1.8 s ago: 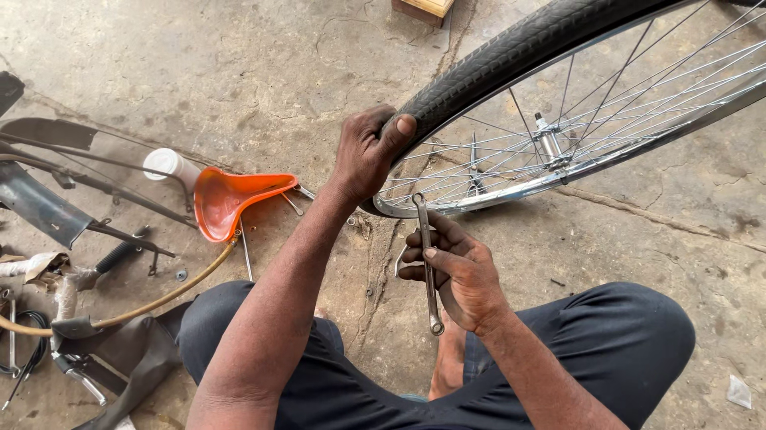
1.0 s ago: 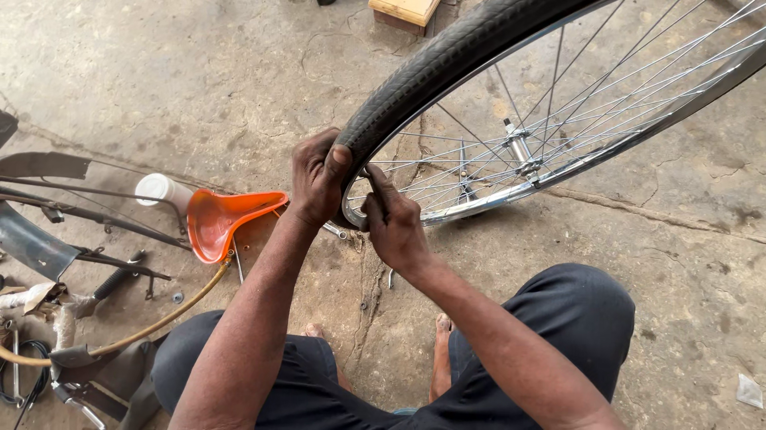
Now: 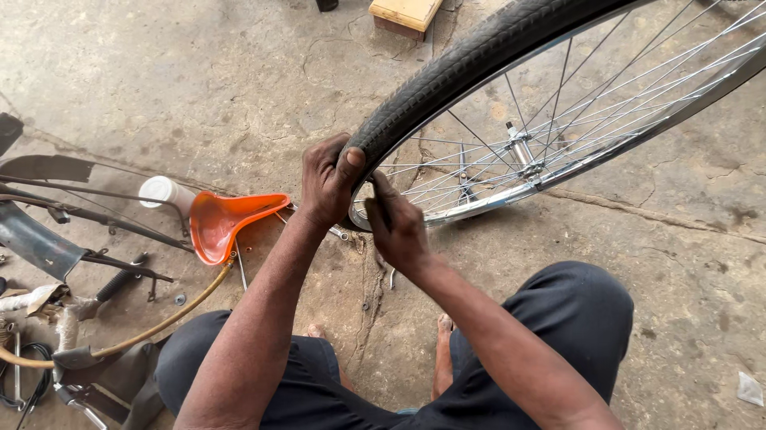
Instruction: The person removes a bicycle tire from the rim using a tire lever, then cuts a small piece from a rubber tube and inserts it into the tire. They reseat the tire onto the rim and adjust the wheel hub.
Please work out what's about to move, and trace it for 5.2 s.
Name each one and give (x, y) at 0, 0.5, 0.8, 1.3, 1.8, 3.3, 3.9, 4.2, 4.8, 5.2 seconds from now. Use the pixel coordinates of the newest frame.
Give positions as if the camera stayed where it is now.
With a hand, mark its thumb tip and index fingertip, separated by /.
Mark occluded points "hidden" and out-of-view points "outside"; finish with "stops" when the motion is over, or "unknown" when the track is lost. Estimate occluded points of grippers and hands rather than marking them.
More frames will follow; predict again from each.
metal ring spanner: (381, 221) (391, 236) (387, 219) (376, 245) (368, 231) (371, 231) (380, 235) (364, 236) (363, 231) (425, 232)
left hand: (356, 153)/(348, 170) (351, 156)/(348, 167) (350, 156)/(345, 172) (355, 158)/(351, 170) (354, 157)/(347, 172) (342, 164)/(345, 176) (348, 167)/(356, 177) (343, 166)/(353, 174) (348, 162)/(353, 176) (358, 171)/(358, 181)
right hand: (369, 201)/(372, 168) (382, 194)/(379, 172) (376, 196)/(379, 166) (373, 202)/(372, 175) (365, 205)/(369, 172) (362, 208)/(360, 176) (371, 208)/(368, 179) (356, 206)/(358, 174) (360, 202)/(362, 171) (386, 204)/(382, 206)

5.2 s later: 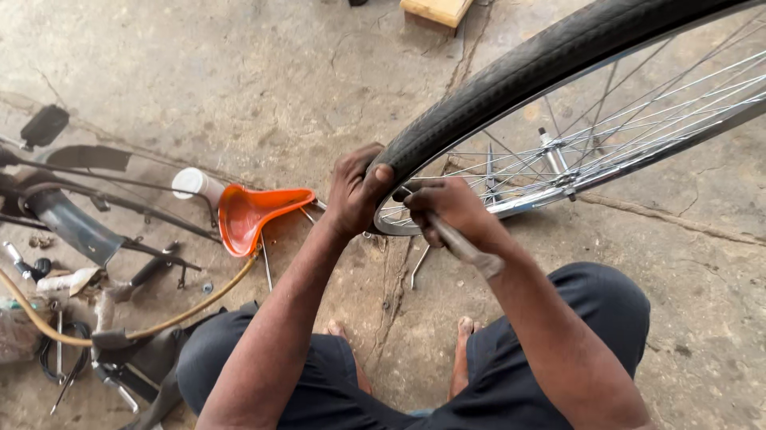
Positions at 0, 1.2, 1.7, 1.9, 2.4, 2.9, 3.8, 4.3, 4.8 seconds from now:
metal ring spanner: (449, 233) (395, 237) (434, 243) (414, 252) (424, 242) (427, 253) (442, 242) (383, 227) (412, 258)
left hand: (385, 171)/(384, 180) (366, 168)/(373, 177) (372, 172)/(377, 179) (367, 170)/(377, 173) (377, 174)/(382, 178) (361, 176)/(372, 180) (376, 176)/(379, 181) (367, 170)/(376, 178) (367, 170)/(377, 176)
right hand: (410, 203)/(406, 205) (388, 209)/(384, 181) (402, 204)/(391, 194) (400, 210)/(394, 190) (399, 211)/(390, 205) (408, 209)/(399, 200) (407, 209)/(396, 207) (378, 209)/(383, 174) (401, 213)/(393, 195)

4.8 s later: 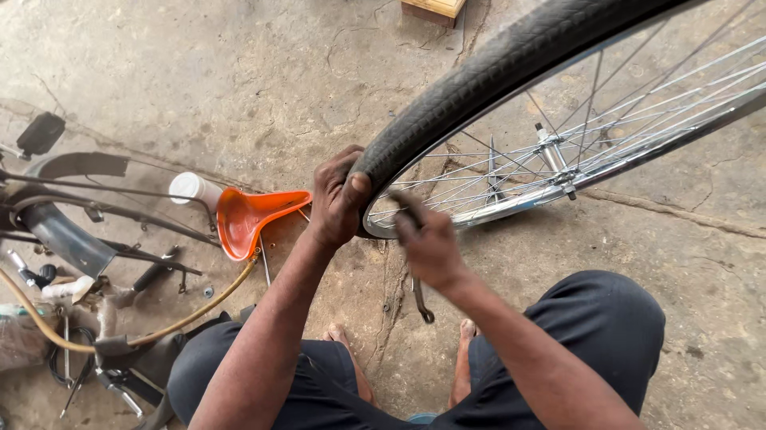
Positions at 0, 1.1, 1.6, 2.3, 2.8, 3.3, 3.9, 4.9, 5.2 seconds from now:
metal ring spanner: (412, 259) (376, 232) (412, 254) (395, 250) (394, 255) (382, 232) (392, 242) (426, 255) (393, 235)
right hand: (400, 214)/(392, 195) (373, 212)/(378, 178) (405, 206)/(395, 191) (387, 211)/(380, 180) (393, 220)/(388, 195) (380, 208)/(382, 173) (389, 207)/(387, 177) (414, 205)/(406, 191) (391, 205)/(391, 177)

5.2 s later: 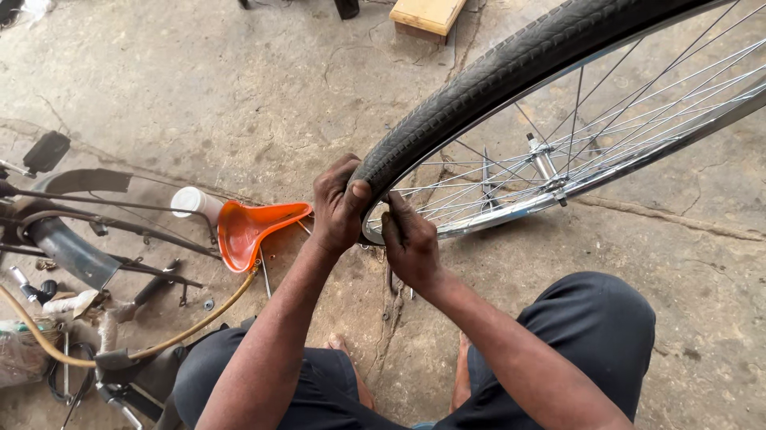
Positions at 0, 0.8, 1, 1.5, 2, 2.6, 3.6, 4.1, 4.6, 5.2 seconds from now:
metal ring spanner: (390, 245) (414, 267) (395, 253) (379, 247) (373, 231) (426, 262) (418, 264) (372, 236) (434, 260) (419, 255)
left hand: (361, 184)/(369, 187) (365, 186)/(373, 189) (355, 186)/(364, 191) (328, 181)/(343, 180) (358, 182)/(364, 187) (362, 184)/(364, 190) (360, 187)/(364, 193) (358, 187)/(361, 193) (371, 192)/(373, 195) (360, 191)/(361, 192)
right hand: (388, 215)/(388, 188) (400, 218)/(388, 200) (392, 212)/(390, 188) (374, 212)/(373, 185) (375, 212)/(374, 184) (408, 213)/(395, 197) (405, 215)/(392, 198) (374, 216)/(372, 187) (417, 211)/(407, 212) (391, 225)/(377, 212)

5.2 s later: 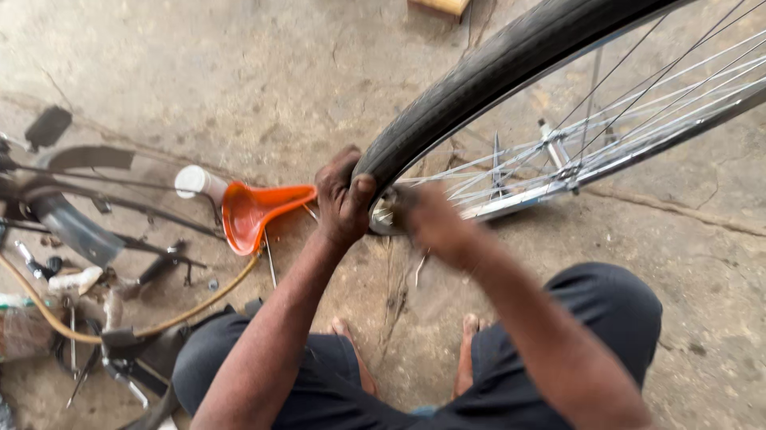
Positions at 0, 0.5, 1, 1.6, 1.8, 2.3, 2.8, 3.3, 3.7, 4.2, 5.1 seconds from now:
bicycle wheel with black tire: (557, 149) (551, 144) (554, 147) (558, 147) (556, 149) (561, 151) (557, 149) (585, 154) (611, 163) (664, 158) (562, 150)
metal ring spanner: (426, 242) (390, 240) (411, 264) (383, 234) (393, 256) (410, 257) (397, 261) (492, 273) (465, 240) stops
left hand: (369, 176)/(368, 176) (360, 169)/(363, 173) (375, 175)/(374, 177) (377, 176)/(381, 173) (384, 182)/(384, 174) (389, 184)/(391, 172) (379, 179)/(382, 171) (466, 190)/(432, 167) (554, 161)/(494, 134) (576, 126)/(516, 108) (377, 152)/(367, 143)
right hand: (398, 212)/(384, 198) (383, 207)/(382, 175) (396, 209)/(388, 197) (388, 208)/(390, 178) (394, 211)/(388, 189) (407, 217)/(400, 194) (394, 207)/(387, 187) (467, 236)/(456, 219) (502, 239)/(502, 223) (607, 277)/(612, 262) (582, 296)/(585, 289)

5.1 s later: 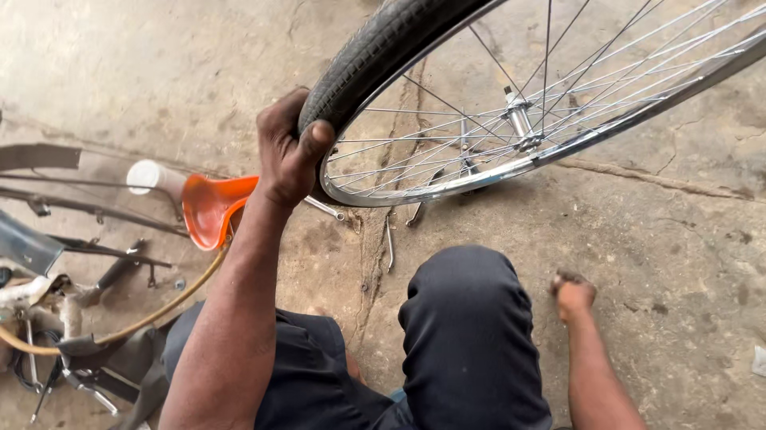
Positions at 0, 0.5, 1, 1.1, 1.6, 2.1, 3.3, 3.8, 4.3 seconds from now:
bicycle wheel with black tire: (519, 118) (507, 120) (501, 115) stops
left hand: (330, 130)/(325, 123) (324, 135)/(329, 139) (340, 148)/(339, 144) (344, 151)/(339, 146) (345, 148)/(340, 143) (348, 165)/(355, 161) (348, 158)/(354, 147) (349, 159)/(354, 151) (342, 162)/(346, 156)
right hand: (555, 266)/(558, 259) (418, 177)/(416, 164) (377, 164)/(371, 160) (377, 163)/(369, 161) (357, 164)/(349, 171) (404, 191)/(398, 179) (378, 180)/(380, 169) (369, 174)/(362, 164) (356, 160)/(346, 176)

